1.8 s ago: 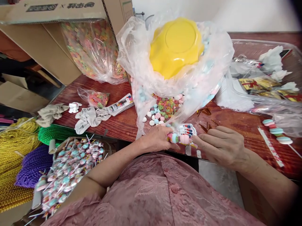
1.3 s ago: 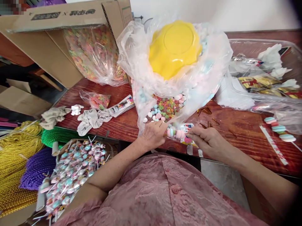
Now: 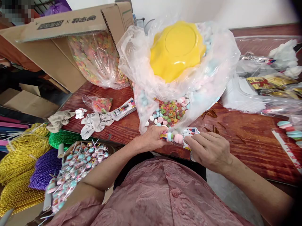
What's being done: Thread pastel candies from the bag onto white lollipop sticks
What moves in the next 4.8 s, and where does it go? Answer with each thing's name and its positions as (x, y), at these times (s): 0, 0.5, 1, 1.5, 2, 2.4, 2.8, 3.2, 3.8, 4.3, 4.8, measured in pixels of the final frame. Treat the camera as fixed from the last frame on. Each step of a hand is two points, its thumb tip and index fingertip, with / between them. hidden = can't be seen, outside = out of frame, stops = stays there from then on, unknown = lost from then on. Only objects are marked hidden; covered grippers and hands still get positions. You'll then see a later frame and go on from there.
pink and blue candy skewer: (173, 137) (170, 139) (172, 139) (174, 136) (176, 131) (167, 130) (160, 125) (159, 126) (164, 113) (184, 148) (200, 162)
clear printed candy wrapper: (164, 136) (164, 137) (167, 136) (152, 127) (160, 115) (158, 114) (153, 115) (153, 117) (164, 110) (185, 149) (204, 165)
left hand: (170, 142)/(165, 141) (162, 137)/(164, 135) (169, 140)/(166, 136) (176, 143)/(183, 139) (178, 109)/(169, 123) (176, 114)/(166, 123) (160, 105)/(156, 117) (161, 107)/(154, 117) (173, 121)/(173, 129) (181, 153)/(176, 156) (180, 155)/(182, 158)
right hand: (192, 141)/(186, 142) (186, 144)/(184, 149) (187, 142)/(183, 147) (182, 139)/(176, 143) (186, 142)/(179, 140) (172, 135)/(169, 138) (170, 142)/(173, 150) (169, 144)/(170, 151) (174, 135)/(169, 137) (183, 154)/(176, 150) (187, 158)/(174, 138)

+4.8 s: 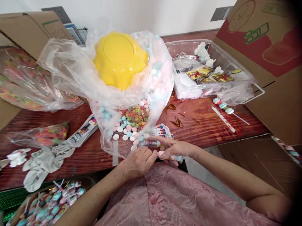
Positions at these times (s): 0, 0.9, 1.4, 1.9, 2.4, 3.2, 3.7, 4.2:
pink and blue candy skewer: (170, 156) (158, 133) (151, 129) (157, 129) (134, 130) (119, 127) (131, 127) (138, 127)
clear printed candy wrapper: (173, 158) (159, 130) (152, 126) (159, 125) (135, 126) (120, 121) (133, 122) (141, 123)
gold twist tie: (196, 121) (194, 119) (187, 119) (154, 147) (131, 150) (123, 142) (123, 138) (131, 138)
left hand: (153, 158)/(156, 160) (153, 145)/(150, 153) (144, 145)/(147, 148) (151, 144)/(151, 149) (129, 146)/(134, 148) (116, 139)/(123, 141) (128, 141)/(131, 150) (129, 138)/(132, 149)
right hand: (157, 159)/(145, 143) (198, 119)/(200, 121) (192, 118)/(191, 120) (159, 142)/(157, 146) (138, 147)/(138, 146) (130, 145)/(131, 147) (133, 141)/(119, 137) (135, 142)/(138, 142)

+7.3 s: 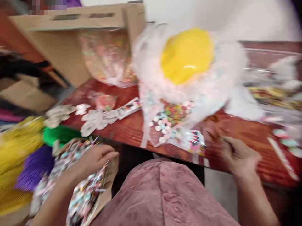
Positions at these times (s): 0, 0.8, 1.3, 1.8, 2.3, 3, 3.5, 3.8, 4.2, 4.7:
blue and white candy skewer: (289, 142) (289, 142) (281, 139) (269, 150) (222, 152) (207, 151) (205, 154) (205, 149) (204, 153) (198, 154)
clear printed candy wrapper: hidden (189, 135) (189, 135) (189, 135) (188, 138) (188, 141) (187, 149) (186, 149) (185, 146) (187, 151)
left hand: (116, 152)/(113, 158) (181, 143)/(185, 142) (182, 143)/(181, 147) (180, 143)/(180, 147) (180, 141)/(177, 145) (185, 146)/(182, 150) (197, 157)/(189, 152) (196, 161)/(188, 150) (206, 164)/(197, 154) (205, 169)/(194, 155)
right hand: (222, 142)/(220, 141) outside/(299, 158) outside (291, 153)/(290, 156) (250, 165)/(246, 163) (234, 161)/(226, 159) (239, 166)/(228, 163) (241, 154)/(230, 156) (236, 163)/(226, 164) (227, 161)/(217, 164)

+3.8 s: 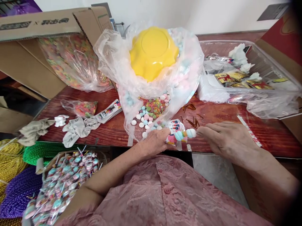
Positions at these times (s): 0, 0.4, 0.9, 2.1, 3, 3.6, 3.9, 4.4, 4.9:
blue and white candy skewer: (182, 135) (179, 138) (176, 141) (177, 145) (168, 139) (161, 140) (160, 137) (159, 143) (161, 151)
clear printed candy wrapper: (170, 139) (168, 137) (171, 141) (175, 144) (170, 136) (166, 137) (163, 135) (157, 145) (156, 153)
left hand: (177, 148)/(170, 140) (182, 148)/(176, 141) (184, 153)/(174, 142) (178, 150)/(183, 132) (175, 149)/(172, 140) (171, 136)/(170, 141) (168, 128)/(165, 137) (174, 132)/(170, 139) (179, 148)/(172, 153)
right hand: (206, 132)/(201, 137) (202, 141)/(196, 144) (199, 141)/(193, 146) (186, 142)/(183, 145) (184, 133)/(181, 135) (181, 130)/(178, 135) (173, 128)/(172, 121) (171, 129)/(171, 134) (180, 142)/(179, 146)

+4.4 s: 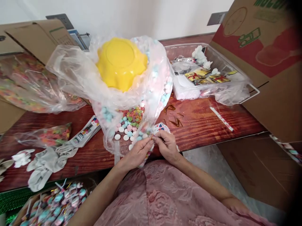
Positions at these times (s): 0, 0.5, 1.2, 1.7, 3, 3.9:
blue and white candy skewer: (145, 156) (150, 164) (146, 149) (151, 148) (144, 145) (136, 167)
clear printed candy wrapper: (145, 156) (147, 166) (147, 147) (150, 149) (144, 142) (132, 168)
gold twist tie: hidden hidden (165, 113) (161, 139) (148, 143) (149, 156)
left hand: (157, 141)/(156, 148) (165, 155)/(161, 162) (155, 138)/(155, 143) (158, 135)/(157, 139) (146, 140)/(145, 149) (150, 167)/(150, 167)
right hand: (155, 137)/(156, 142) (166, 148)/(166, 152) (165, 119)/(165, 120) (163, 134)/(162, 138) (150, 142)/(145, 136) (158, 164)/(150, 170)

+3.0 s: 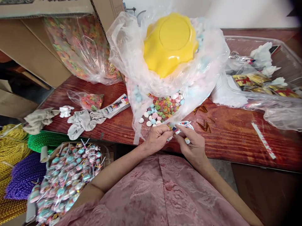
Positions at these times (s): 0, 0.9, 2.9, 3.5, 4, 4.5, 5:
blue and white candy skewer: (170, 136) (161, 153) hidden hidden hidden hidden hidden
clear printed candy wrapper: (171, 134) (157, 153) hidden hidden hidden hidden hidden
gold twist tie: (175, 135) (177, 148) hidden hidden hidden hidden hidden
left hand: (174, 132)/(169, 140) (176, 158)/(175, 158) (80, 178)/(83, 172) (65, 203)/(65, 185) (98, 166)/(100, 165) (161, 150)/(160, 152) (166, 151)/(166, 155)
right hand: (177, 136)/(175, 128) (186, 159)/(176, 161) unknown

